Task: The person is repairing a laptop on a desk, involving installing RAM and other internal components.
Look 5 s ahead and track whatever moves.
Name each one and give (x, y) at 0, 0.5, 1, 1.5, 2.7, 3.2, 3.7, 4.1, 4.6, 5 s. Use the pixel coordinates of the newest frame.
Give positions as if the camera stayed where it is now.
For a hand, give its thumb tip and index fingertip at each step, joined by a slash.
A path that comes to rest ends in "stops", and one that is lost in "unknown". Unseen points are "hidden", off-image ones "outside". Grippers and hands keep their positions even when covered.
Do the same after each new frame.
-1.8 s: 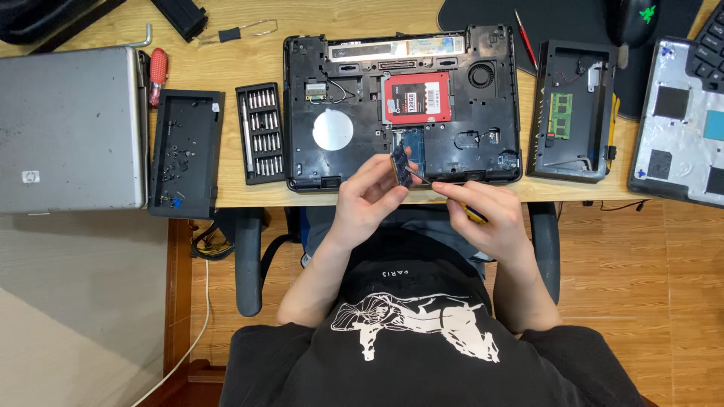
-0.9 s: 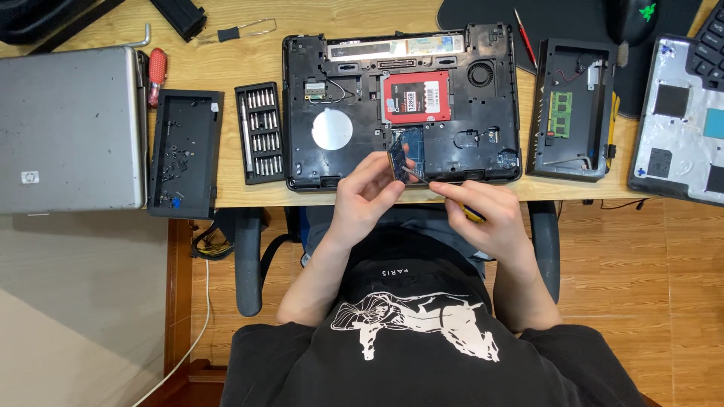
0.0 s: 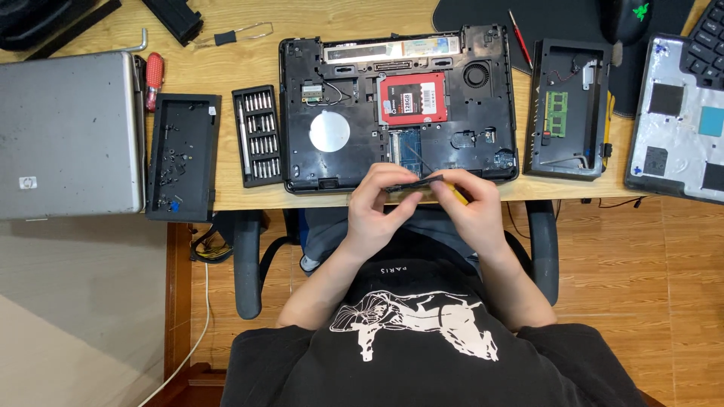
blue RAM stick: (413, 184) (383, 172) (392, 177) (394, 180) (397, 178) (397, 180) stops
yellow-handled screwdriver: (451, 190) (481, 182) (451, 203) (455, 208) (467, 197) (472, 199) stops
left hand: (419, 198)/(411, 179) (379, 164)/(385, 155) (390, 166)/(401, 153) (394, 168)/(405, 153) (386, 170)/(404, 146) (387, 174)/(404, 147) (388, 174)/(404, 148) (388, 175)/(404, 149) (389, 176)/(407, 153) (390, 177)/(408, 154)
right hand: (436, 185)/(433, 179) (456, 185)/(467, 155) (439, 200)/(432, 187) (440, 205)/(431, 197) (455, 195)/(446, 187) (459, 194)/(451, 186) (461, 194)/(451, 187) stops

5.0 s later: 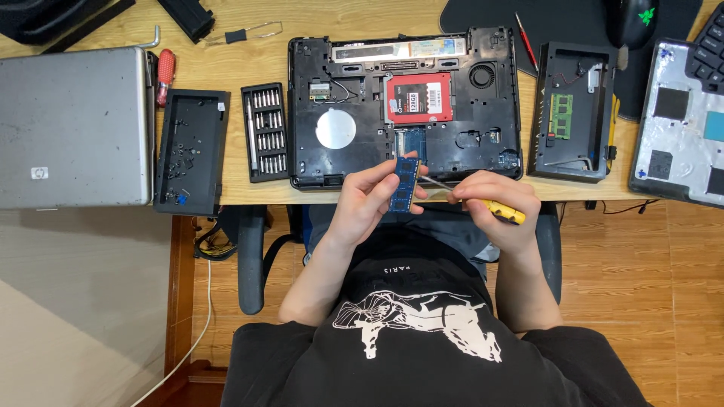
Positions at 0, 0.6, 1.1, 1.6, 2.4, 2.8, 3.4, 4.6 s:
blue RAM stick: (404, 184) (404, 186) (406, 190) (407, 193) (406, 191) (404, 189) (404, 187) (386, 171)
left hand: (394, 177)/(413, 154) (394, 178)/(412, 150) (397, 181)/(414, 153) (398, 183)/(417, 158) (398, 183)/(416, 157) (396, 181)/(413, 153) (397, 179)/(412, 153) (379, 167)/(376, 149)
right hand: (466, 198)/(459, 191) (472, 197)/(463, 190) (475, 194)/(466, 187) (475, 194)/(465, 186) (471, 202)/(463, 193) (465, 211)/(456, 203) (464, 212)/(455, 205) (460, 199)/(446, 189)

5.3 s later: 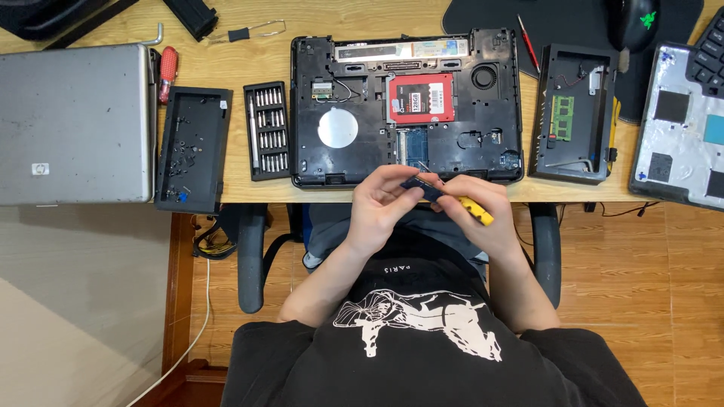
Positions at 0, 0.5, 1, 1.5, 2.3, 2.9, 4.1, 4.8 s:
blue RAM stick: (424, 190) (428, 193) (432, 190) (442, 189) (438, 192) (387, 182) (392, 183) (394, 186)
yellow-handled screwdriver: (463, 201) (470, 194) (469, 189) (476, 182) (468, 185) (449, 226) (448, 210) (451, 213)
left hand: (416, 193)/(416, 171) (427, 195)/(433, 185) (427, 198)/(431, 188) (416, 196)/(440, 181) (425, 216)/(442, 171) (357, 204)/(394, 154) (370, 212)/(396, 154) (369, 216)/(396, 155)
right hand: (441, 199)/(439, 191) (442, 193)/(447, 184) (446, 188)/(449, 185) (457, 180)/(454, 174) (433, 195)/(445, 158) (439, 227)/(446, 211) (443, 210)/(442, 193) (447, 214)/(444, 198)

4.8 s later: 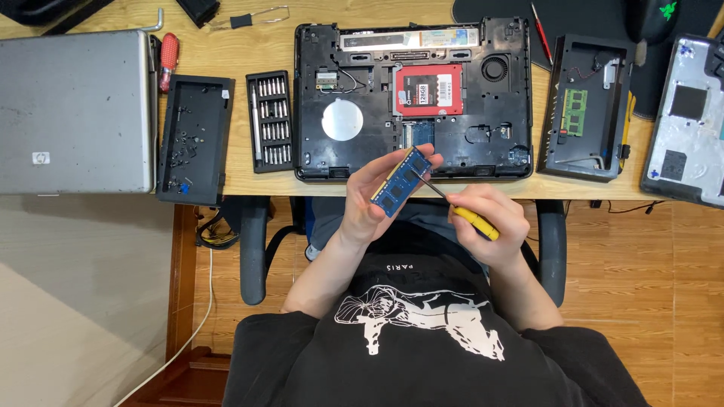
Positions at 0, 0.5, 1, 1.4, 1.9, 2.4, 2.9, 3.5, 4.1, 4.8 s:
yellow-handled screwdriver: (459, 210) (458, 209) (457, 207) (453, 208) (455, 208) (454, 207) (453, 207) (454, 209) (456, 227) (452, 217)
right hand: (454, 212)/(452, 195) (453, 214)/(453, 194) (453, 211)/(452, 193) (450, 211)/(449, 193) (452, 211)/(450, 193) (451, 210)/(450, 193) (449, 212)/(449, 193) (450, 215)/(449, 195) (450, 226)/(449, 211) (446, 219)/(445, 203)

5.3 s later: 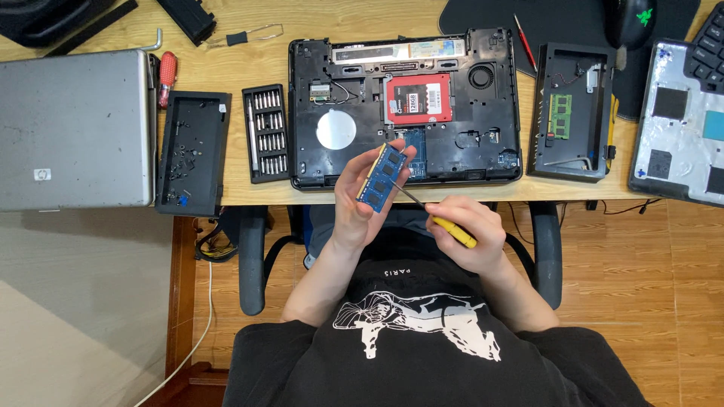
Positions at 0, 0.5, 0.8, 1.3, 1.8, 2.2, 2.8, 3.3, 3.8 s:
yellow-handled screwdriver: (438, 219) (438, 213) (445, 204) (442, 220) stops
left hand: (366, 209)/(379, 149) (366, 207)/(383, 149) (347, 190)/(376, 140) (346, 193)/(375, 141) (350, 197)/(374, 143) (355, 204)/(377, 146) (352, 205)/(379, 147) (351, 204)/(379, 148) (357, 205)/(379, 149)
right hand: (432, 223)/(431, 205) (434, 218)/(432, 196) (438, 206)/(440, 185) (434, 212)/(422, 199) (431, 216)/(426, 200) stops

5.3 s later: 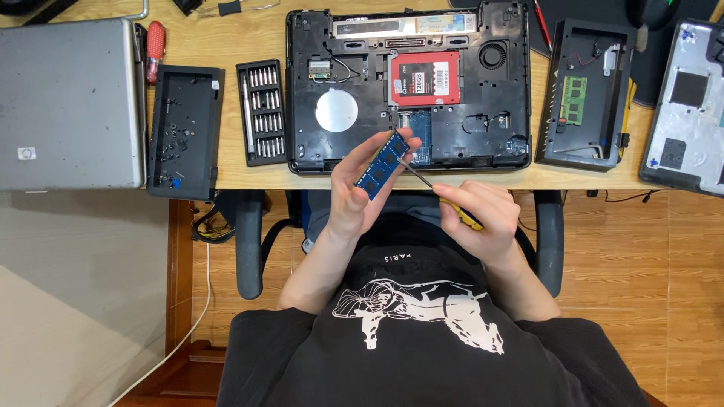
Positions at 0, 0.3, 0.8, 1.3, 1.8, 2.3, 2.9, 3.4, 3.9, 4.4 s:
blue RAM stick: (381, 165) (382, 165) (381, 165) (388, 166) (390, 168) (398, 169) (375, 157) (445, 179) (446, 185) (408, 145)
yellow-handled screwdriver: (450, 203) (451, 204) (451, 204) (452, 203) (451, 202) (454, 200) (472, 199) (470, 184) (475, 168) (458, 189)
left hand: (356, 196)/(385, 133) (356, 194)/(385, 133) (355, 195)/(386, 132) (360, 197)/(393, 133) (363, 198)/(394, 136) (372, 197)/(404, 137) (384, 195)/(357, 122) (445, 220)/(436, 175) (429, 192)/(431, 178) (393, 157)/(401, 146)
right hand: (443, 200)/(440, 183) (442, 200)/(439, 183) (440, 198)/(440, 183) (440, 197)/(441, 181) (438, 198)/(439, 180) (443, 194)/(443, 178) (456, 187)/(453, 169) (448, 190)/(446, 187) (453, 187)/(457, 172) (449, 191)/(454, 174)

